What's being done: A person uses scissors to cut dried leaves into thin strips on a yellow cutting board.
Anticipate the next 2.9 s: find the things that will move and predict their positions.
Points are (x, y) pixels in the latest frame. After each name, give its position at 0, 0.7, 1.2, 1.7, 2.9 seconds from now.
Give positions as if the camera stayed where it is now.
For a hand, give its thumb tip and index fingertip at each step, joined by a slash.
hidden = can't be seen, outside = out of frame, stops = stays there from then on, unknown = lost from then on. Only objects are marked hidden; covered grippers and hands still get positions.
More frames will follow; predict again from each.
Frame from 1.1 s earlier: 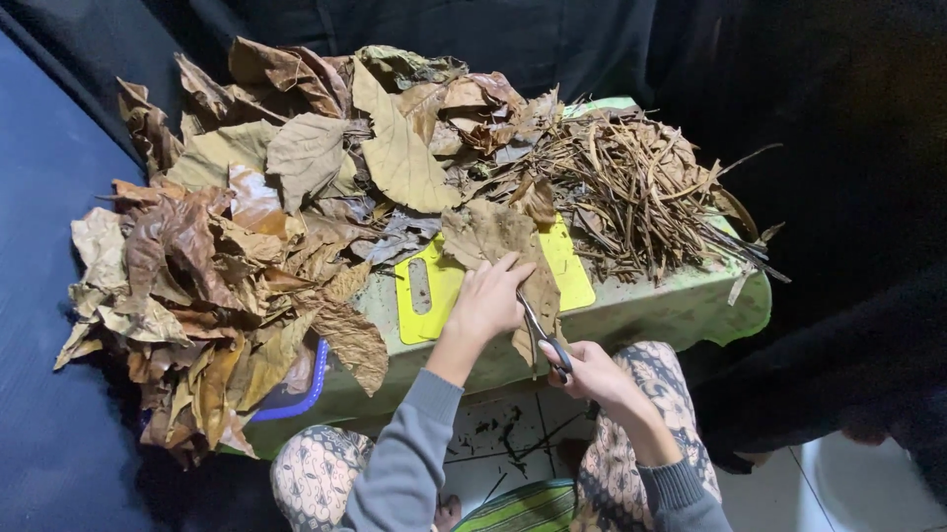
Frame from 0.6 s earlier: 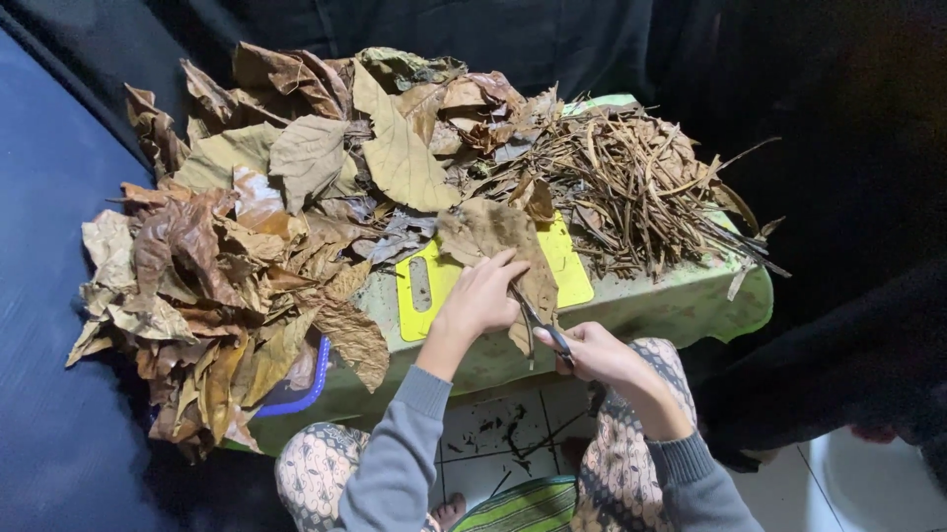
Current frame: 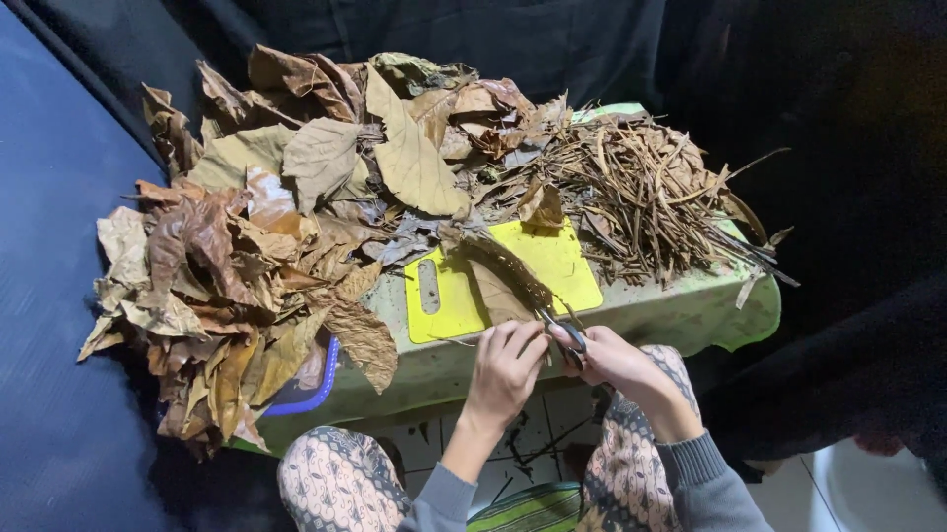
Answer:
dark-handled scissors: (559, 330) (548, 321) (567, 290) (499, 295) (562, 296)
left hand: (540, 346)/(547, 339) (538, 353)/(539, 347) (536, 352)/(536, 345) (530, 349)/(529, 356) (525, 348)/(524, 337)
right hand: (541, 324)/(571, 364) (542, 331)/(568, 359) (565, 313)/(586, 343) (499, 308)/(525, 336) (550, 308)/(591, 331)

